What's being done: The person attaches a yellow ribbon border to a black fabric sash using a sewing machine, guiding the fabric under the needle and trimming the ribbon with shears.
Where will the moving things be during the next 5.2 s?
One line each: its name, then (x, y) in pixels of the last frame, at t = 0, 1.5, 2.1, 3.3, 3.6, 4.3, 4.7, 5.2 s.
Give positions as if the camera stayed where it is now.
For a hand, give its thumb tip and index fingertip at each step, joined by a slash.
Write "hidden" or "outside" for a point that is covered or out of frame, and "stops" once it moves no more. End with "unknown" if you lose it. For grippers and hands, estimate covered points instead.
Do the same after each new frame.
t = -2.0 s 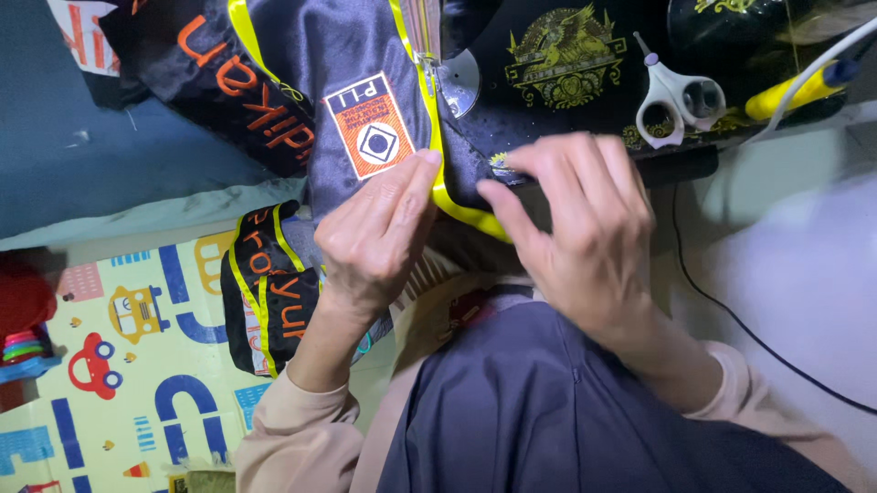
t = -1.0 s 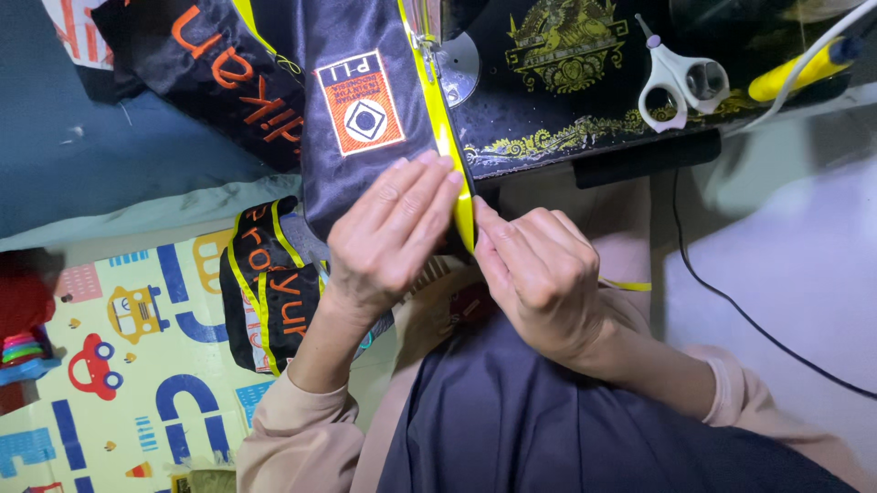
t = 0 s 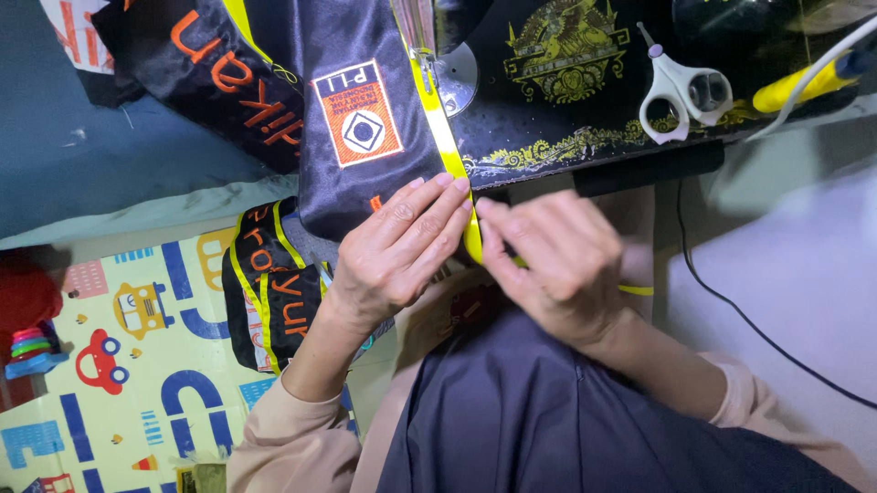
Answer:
black satin sash with orange lettering: (364, 120) (357, 100) (337, 85) (343, 117) (352, 119) (349, 124) (350, 126) (355, 130)
yellow ribbon: (458, 168) (444, 154) (431, 137) (467, 175) (470, 171) (433, 198) (423, 202) (456, 206)
left hand: (455, 233)/(476, 209) (419, 187)/(439, 148) (401, 155)/(425, 103) (420, 221)/(435, 191) (421, 180)/(442, 153) (436, 182)/(438, 158) (427, 184)/(429, 157) (456, 204)/(464, 190)
right hand: (492, 223)/(480, 203) (454, 189)/(453, 172) (442, 151)/(437, 141) (489, 190)/(493, 178) (481, 180)/(497, 168) (476, 212)/(494, 209) (467, 217)/(464, 215) (482, 239)/(468, 237)

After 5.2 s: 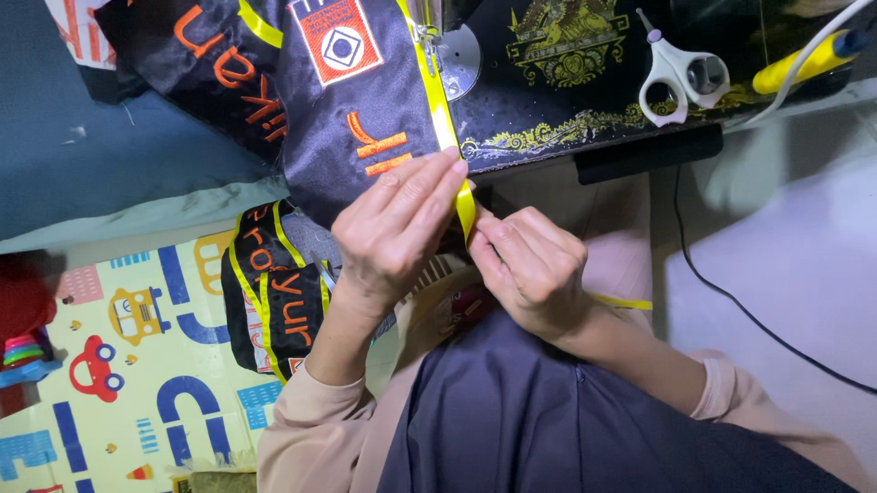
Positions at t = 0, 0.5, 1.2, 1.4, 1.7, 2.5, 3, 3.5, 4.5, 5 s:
black satin sash with orange lettering: (360, 110) (361, 110) (363, 108) (363, 111) (358, 115) (355, 101) (347, 74) (330, 47) (331, 48) (345, 68)
yellow ribbon: (460, 185) (457, 164) (460, 162) (460, 161) (453, 156) (453, 155) (449, 148) (445, 124) (450, 108) (449, 151)
left hand: (461, 181)/(468, 168) (462, 213)/(477, 194) (465, 212)/(480, 195) (459, 216)/(479, 195) (451, 213)/(468, 200) (424, 160)/(444, 133) (425, 142)/(448, 114) (381, 109)/(431, 73) (418, 125)/(428, 103) (441, 149)/(451, 122)
right hand: (486, 220)/(472, 218) (491, 227)/(482, 227) (495, 220)/(486, 220) (498, 213)/(488, 205) (491, 180)/(460, 169) (489, 170)/(460, 169) (481, 142)/(450, 145) (465, 100)/(438, 98) (451, 126)/(470, 122) (465, 255)/(482, 253)

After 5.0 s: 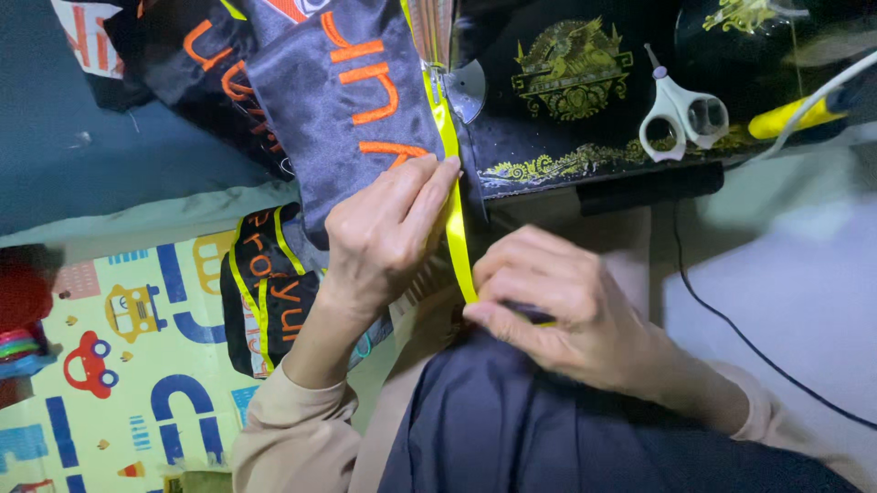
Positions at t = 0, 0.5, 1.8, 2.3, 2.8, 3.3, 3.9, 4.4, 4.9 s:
black satin sash with orange lettering: (354, 107) (351, 113) (360, 129) (361, 125) (364, 123) (362, 123) (356, 109) (344, 89) (340, 69)
yellow ribbon: (454, 192) (434, 189) (467, 182) (466, 179) (467, 179) (466, 174) (453, 163) (446, 151) (443, 152)
left hand: (445, 187)/(456, 160) (424, 181)/(434, 151) (465, 232)/(483, 203) (459, 235)/(483, 209) (458, 236)/(484, 207) (460, 235)/(482, 211) (450, 220)/(456, 194) (430, 193)/(445, 164) (416, 169)/(437, 129)
right hand: (467, 298)/(484, 295) (451, 141)/(474, 151) (495, 246)/(498, 271) (499, 245)/(491, 251) (501, 245)/(487, 236) (505, 203)/(489, 190) (476, 197)/(461, 180) (468, 174)/(450, 155) (462, 154)/(442, 127)

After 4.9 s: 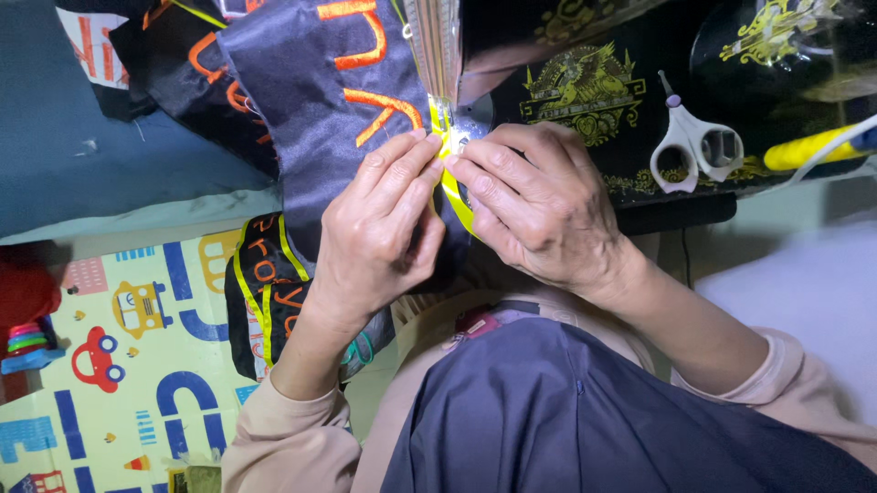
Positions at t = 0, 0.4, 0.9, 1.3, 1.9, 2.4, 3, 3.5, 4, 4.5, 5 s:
black satin sash with orange lettering: (345, 103) (336, 108) (370, 114) (385, 137) (393, 155) (399, 161) (400, 170) (387, 161) (417, 180) (409, 165) (403, 159)
yellow ribbon: (449, 185) (451, 194) (476, 193) (490, 191) (507, 223) (503, 211) (498, 190) (494, 196) (508, 209) (514, 203) (502, 192)
left hand: (421, 201)/(444, 162) (419, 191)/(443, 158) (448, 188)/(464, 153) (420, 259)/(347, 222) (474, 276)/(442, 256) (464, 361)/(457, 350) (403, 429)/(397, 424) (495, 286)/(499, 280) (471, 230)/(487, 190) (477, 202)/(487, 180) (478, 193)/(494, 164)
right hand: (469, 189)/(449, 160) (466, 209)/(449, 145) (486, 199)/(472, 142) (501, 204)/(512, 211) (501, 255)/(520, 262) (508, 263)/(526, 259) (515, 240)/(536, 251) (496, 260)/(531, 265) (519, 300)/(549, 300) (537, 241)/(546, 243) (504, 211)/(531, 226)

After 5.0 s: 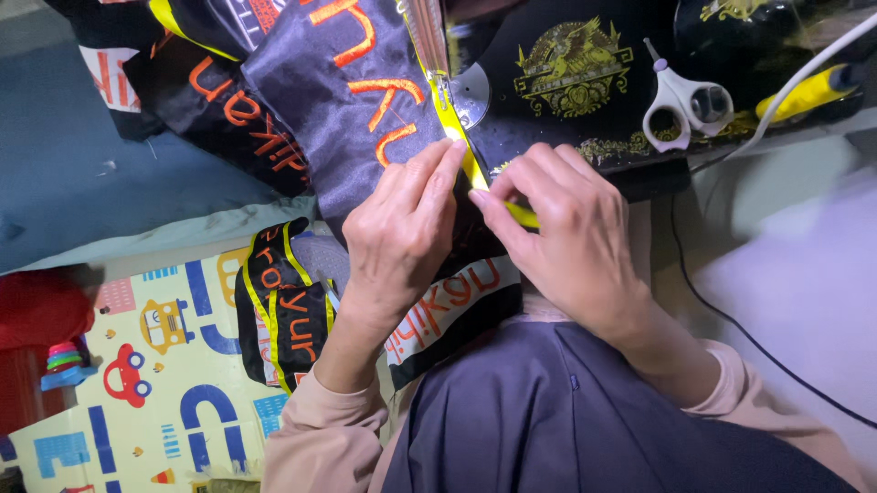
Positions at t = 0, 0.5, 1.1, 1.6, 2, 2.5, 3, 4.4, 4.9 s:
black satin sash with orange lettering: (367, 142) (373, 132) (370, 137) (379, 133) (388, 138) (387, 137) (380, 143) (360, 102) (351, 87)
yellow ribbon: (474, 173) (461, 181) (449, 186) (470, 189) (477, 174) (477, 173) (469, 171) (446, 149) (441, 132)
left hand: (448, 175)/(463, 144) (458, 154)/(453, 131) (438, 161)/(443, 133) (463, 198)/(472, 170) (483, 228)/(493, 204) (482, 226)/(496, 206) (466, 242)/(492, 214) (418, 154)/(437, 130) (407, 136)/(431, 103)
right hand: (478, 194)/(506, 207) (482, 156)/(505, 152) (478, 178)/(471, 159) (498, 220)/(483, 195) (507, 231)/(501, 235) (510, 234)/(497, 225) (493, 199)/(484, 183) (460, 168)/(451, 139) (450, 149)/(440, 116)

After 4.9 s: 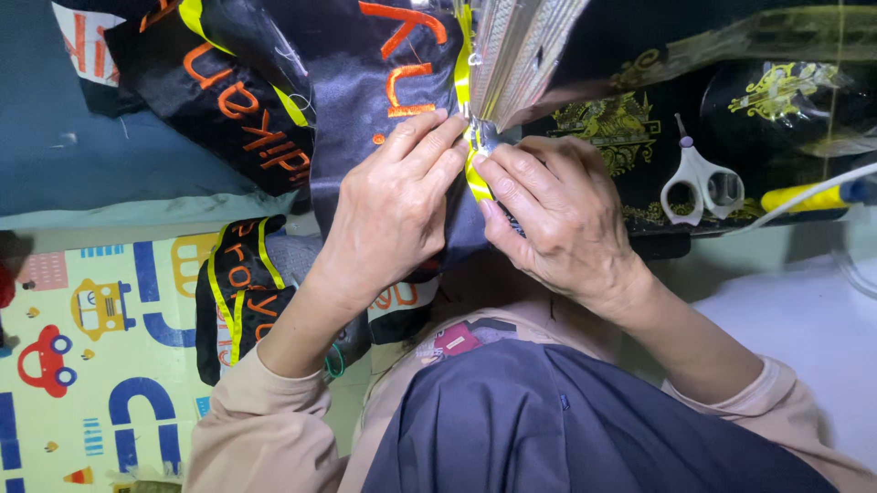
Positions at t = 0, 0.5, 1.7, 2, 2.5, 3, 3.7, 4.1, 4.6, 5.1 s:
black satin sash with orange lettering: (386, 116) (397, 146) (394, 156) (389, 162) (395, 158) (407, 168) (406, 172) (412, 181) stops
yellow ribbon: (474, 175) (498, 195) (461, 220) (460, 220) (485, 221) (486, 234) (486, 243) (508, 256) (503, 244) (501, 231)
left hand: (436, 173)/(467, 144) (460, 237)/(472, 223) (444, 206)/(462, 181) (439, 205)/(460, 180) (474, 204)/(491, 182) (486, 216)/(497, 202) (495, 211)/(499, 203) (506, 277)/(517, 262) (510, 290)/(514, 274) (505, 289)/(514, 272)
right hand: (483, 196)/(476, 160) (505, 196)/(521, 204) (484, 178)/(507, 192) (489, 202)/(491, 178) (498, 227)/(502, 236) (489, 268)/(515, 248) (508, 284)/(512, 274) (517, 299)/(510, 290) (516, 300)/(511, 289) (519, 289)/(516, 275)

